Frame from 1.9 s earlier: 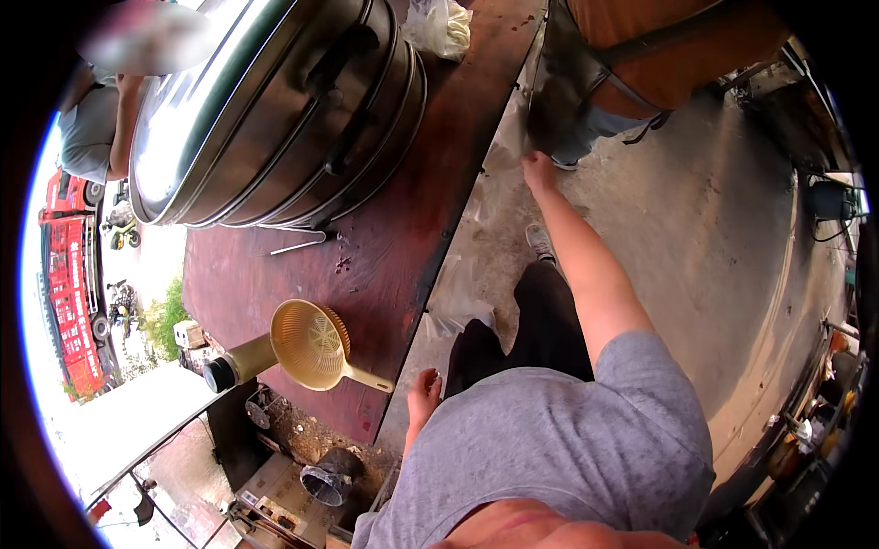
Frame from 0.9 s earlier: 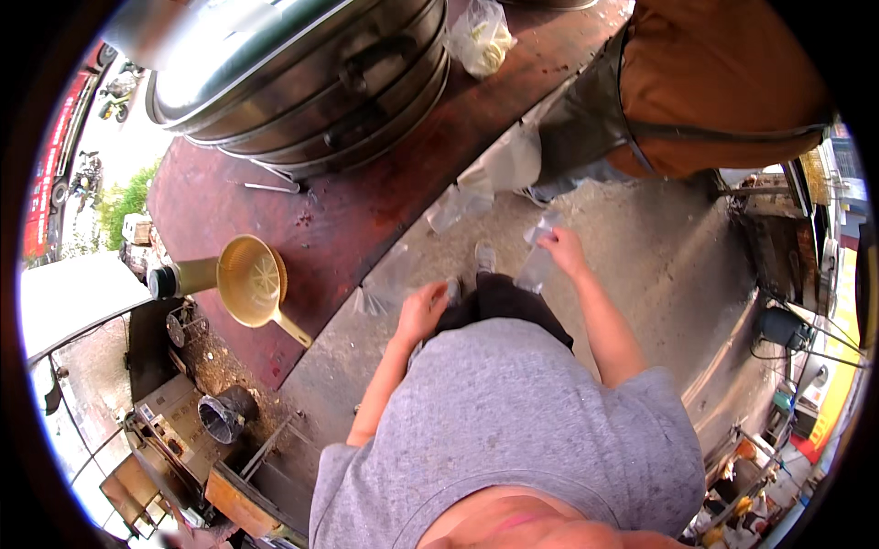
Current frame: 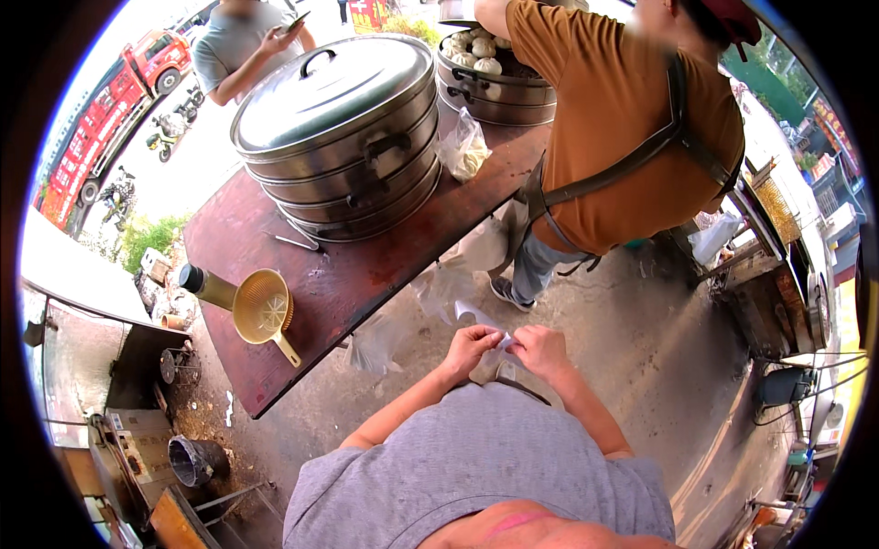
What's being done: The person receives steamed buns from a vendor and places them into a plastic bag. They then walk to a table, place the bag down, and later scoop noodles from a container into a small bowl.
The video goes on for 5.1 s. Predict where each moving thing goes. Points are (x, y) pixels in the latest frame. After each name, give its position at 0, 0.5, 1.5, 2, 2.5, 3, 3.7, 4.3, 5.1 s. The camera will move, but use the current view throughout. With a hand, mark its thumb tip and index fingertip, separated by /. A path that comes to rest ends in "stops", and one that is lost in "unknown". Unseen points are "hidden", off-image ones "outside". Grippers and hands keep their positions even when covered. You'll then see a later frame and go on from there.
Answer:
clear plastic bag: (486, 334) (487, 317) (467, 311) (460, 310) (459, 322) (461, 218) (464, 333) (414, 317) (493, 304)
left hand: (498, 335)/(503, 335) (483, 335)/(484, 339) (454, 310)/(453, 319) (453, 295)/(447, 296) (415, 310)/(415, 310) (409, 299)/(394, 293) (392, 322)/(396, 326) (345, 296)/(350, 298) (446, 325)/(434, 315)
right hand: (510, 348)/(522, 342) (479, 347)/(490, 337) (496, 326)/(501, 326) (483, 315)/(492, 284) (509, 308)/(505, 307) (572, 250)/(562, 242) (544, 328)/(539, 329) (487, 363)/(484, 346) (557, 274)/(551, 277)

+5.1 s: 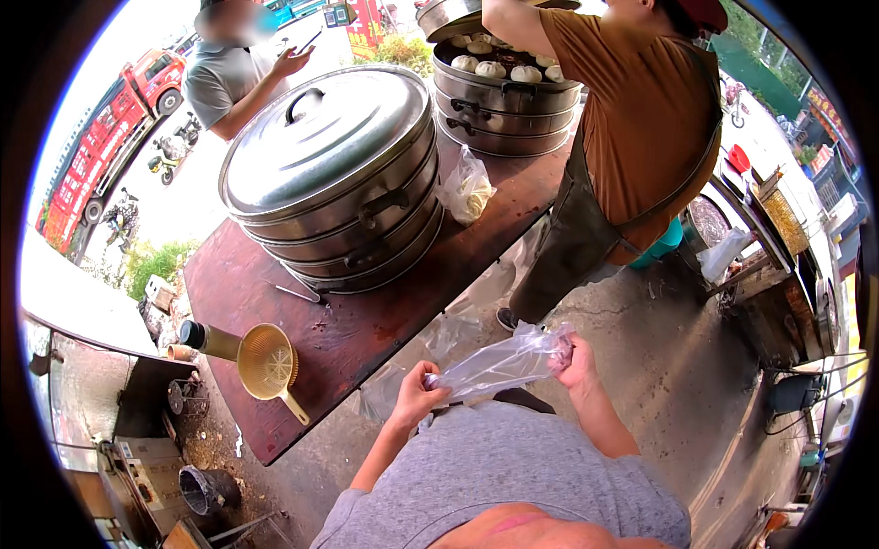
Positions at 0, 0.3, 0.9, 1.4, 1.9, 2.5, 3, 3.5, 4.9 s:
clear plastic bag: (500, 364) (502, 360) (521, 336) (503, 360) (488, 365) (484, 379) (490, 377) (488, 370) (471, 369)
left hand: (452, 388)/(439, 378) (420, 354)/(425, 364) (473, 343)/(459, 339) (440, 362)/(434, 362) (419, 366)/(419, 366) (417, 370)/(421, 370) (419, 370)/(424, 369) (412, 366)/(419, 365) (406, 382)/(399, 383)
right hand: (566, 328)/(560, 332) (560, 333)/(553, 345) (579, 304)/(577, 307) (562, 328)/(559, 329) (546, 333)/(542, 334) (533, 355)/(529, 360) (540, 353)/(536, 357) (546, 344)/(542, 350) (536, 337)/(531, 337)

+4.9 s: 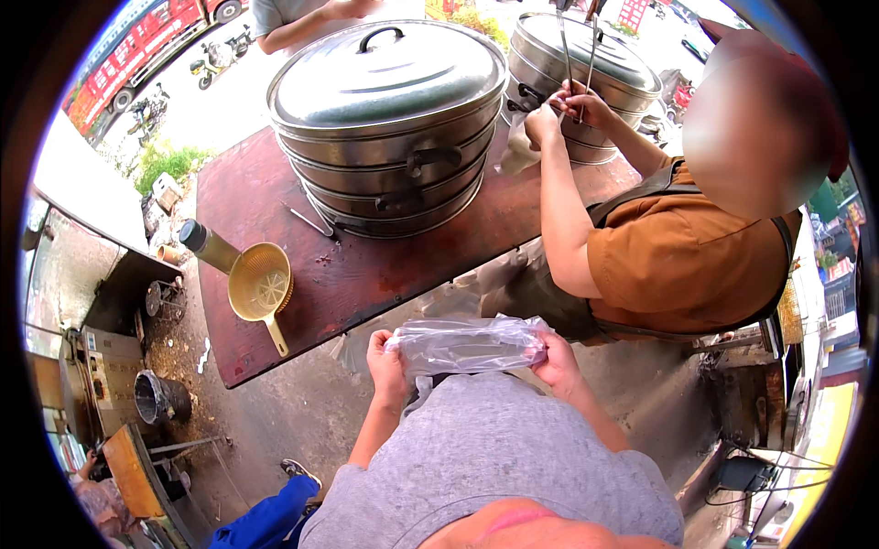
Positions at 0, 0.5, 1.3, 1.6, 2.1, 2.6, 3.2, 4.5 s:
clear plastic bag: (467, 344) (456, 332) (469, 312) (468, 314) (473, 310) (538, 285) (591, 249) (625, 191)
left hand: (398, 340)/(391, 339) (375, 319)/(385, 312) (394, 303)/(402, 301) (391, 301)/(399, 297) (391, 301)/(400, 297) (447, 267)/(453, 280) (511, 229)/(521, 242) (572, 184)/(576, 182)
right hand: (536, 332)/(532, 330) (535, 329)/(532, 327) (549, 289)/(545, 287) (552, 289)/(545, 292) (560, 282)/(555, 294) (615, 264)/(612, 276) (646, 235)/(645, 242) (666, 180)/(659, 178)

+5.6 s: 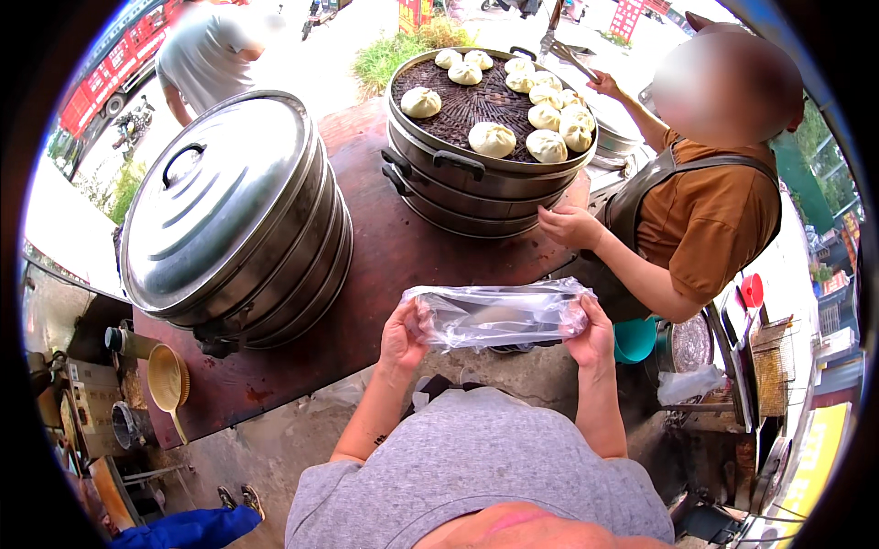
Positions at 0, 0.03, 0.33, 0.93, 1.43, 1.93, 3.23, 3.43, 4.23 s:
clear plastic bag: (496, 314) (496, 315) (484, 316) (472, 265) (468, 287) (461, 309) (437, 388) (448, 401) (515, 304)
left hand: (410, 301)/(417, 303) (411, 300)/(417, 304) (401, 298)/(406, 302) (369, 253)/(373, 263) (357, 269)/(362, 288) (357, 285)/(361, 303) (335, 314)/(335, 337) (342, 329)/(342, 352) (427, 247)/(426, 271)
right hand: (585, 297)/(581, 293) (585, 297)/(581, 294) (572, 299)/(569, 300) (573, 238)/(562, 232) (569, 270)/(551, 264) (546, 296)/(540, 299) (522, 430)/(509, 423) (529, 429)/(520, 424) (610, 319)/(606, 326)

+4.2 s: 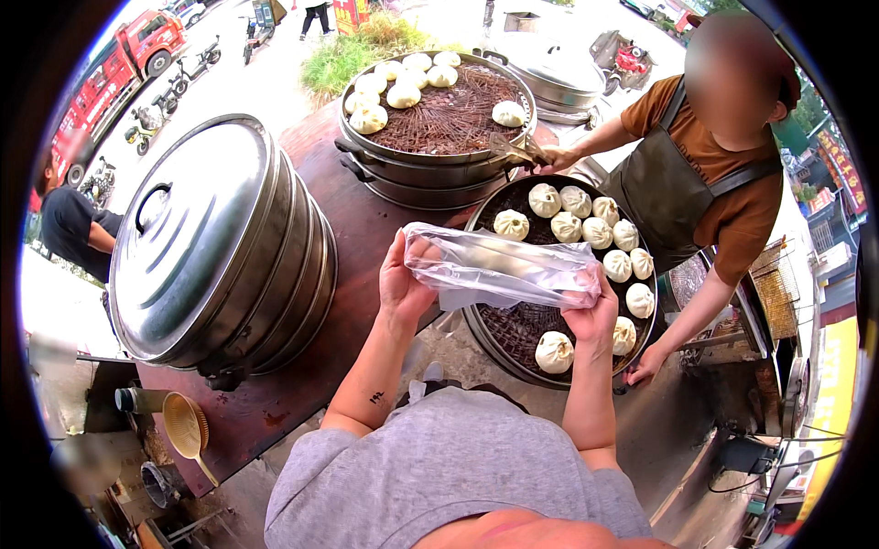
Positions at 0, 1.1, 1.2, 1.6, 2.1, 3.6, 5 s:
clear plastic bag: (500, 269) (481, 239) (481, 240) (482, 241) (483, 247) (495, 274) (511, 274)
left hand: (400, 232)/(404, 255) (403, 219)/(410, 219) (409, 213)/(417, 217) (414, 210)/(426, 202) (405, 209)/(420, 205) (424, 235)/(437, 231) (478, 275)/(484, 247)
right hand: (600, 265)/(598, 273) (569, 231)/(556, 225) (564, 231)/(553, 225) (558, 227)/(546, 224) (571, 229)/(559, 226) (575, 278)/(563, 270) (544, 239)/(543, 234)

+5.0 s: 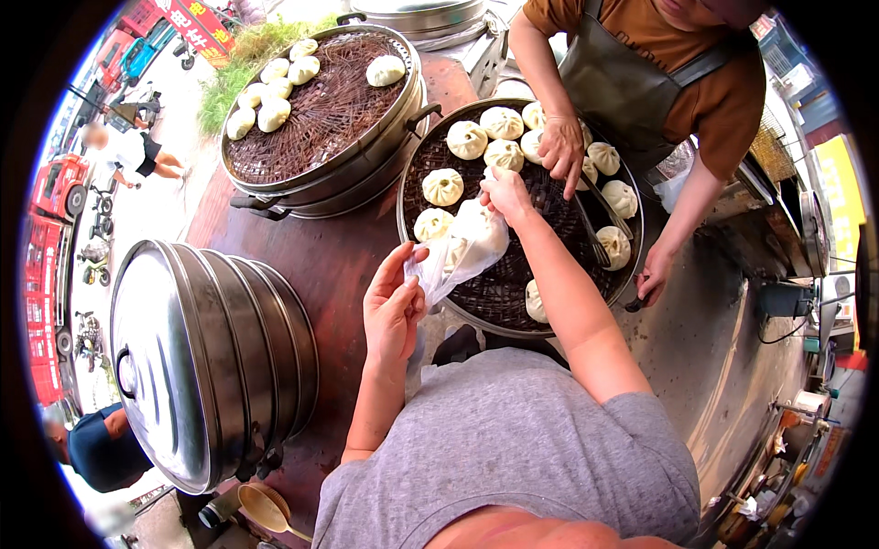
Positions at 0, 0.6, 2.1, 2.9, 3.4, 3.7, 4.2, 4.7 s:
clear plastic bag: (460, 247) (462, 247) (488, 257) (503, 263) (423, 330) (375, 423) (431, 424) (422, 455)
left hand: (416, 280)/(410, 246) (415, 279)/(410, 245) (410, 271)/(399, 235) (425, 266)/(414, 232) (316, 351)/(295, 331) (280, 463)/(256, 447) (387, 456)/(372, 441) (399, 482)/(385, 467)
right hand: (484, 184)/(482, 178) (484, 180)/(482, 183) (573, 226)/(561, 205) (590, 234)/(576, 214) (519, 354)/(495, 344) (450, 387)/(426, 379) (445, 463)/(423, 460) (451, 417)/(442, 420)

